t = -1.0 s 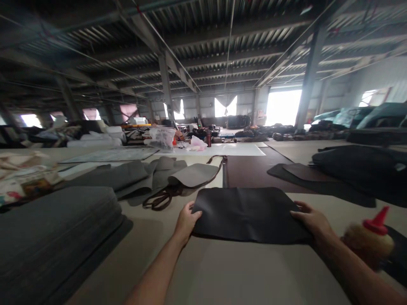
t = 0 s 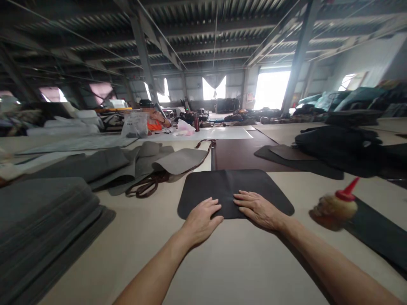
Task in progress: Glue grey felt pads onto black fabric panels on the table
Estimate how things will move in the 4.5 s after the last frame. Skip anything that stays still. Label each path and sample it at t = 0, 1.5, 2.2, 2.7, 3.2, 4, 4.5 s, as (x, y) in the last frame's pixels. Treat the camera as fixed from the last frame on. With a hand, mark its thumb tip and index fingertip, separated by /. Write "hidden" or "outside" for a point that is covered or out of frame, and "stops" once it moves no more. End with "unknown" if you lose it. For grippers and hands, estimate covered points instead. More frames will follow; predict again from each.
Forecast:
left hand: (223, 218)/(224, 207) (251, 211)/(241, 192) (249, 210)/(241, 192) (251, 211)/(240, 192) (250, 210)/(241, 192) (229, 183)/(229, 187) (242, 215)/(235, 194)
right hand: (241, 209)/(232, 203) (228, 182)/(223, 182) (220, 177)/(223, 172) (227, 173)/(228, 170) (225, 183)/(224, 179) (273, 213)/(271, 202) (276, 211)/(272, 204)

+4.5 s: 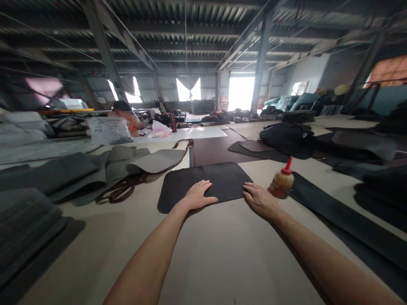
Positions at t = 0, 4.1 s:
left hand: (217, 201)/(212, 185) (281, 283)/(281, 267)

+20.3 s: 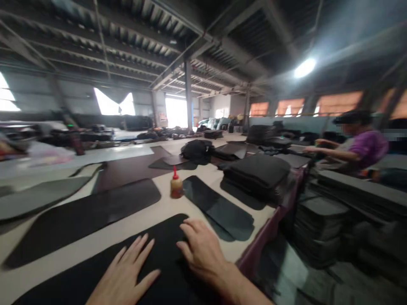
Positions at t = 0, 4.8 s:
matte black fabric panel: (149, 275) (119, 278)
left hand: (158, 269)/(156, 242) outside
right hand: (180, 248)/(180, 231) (170, 204)/(178, 190)

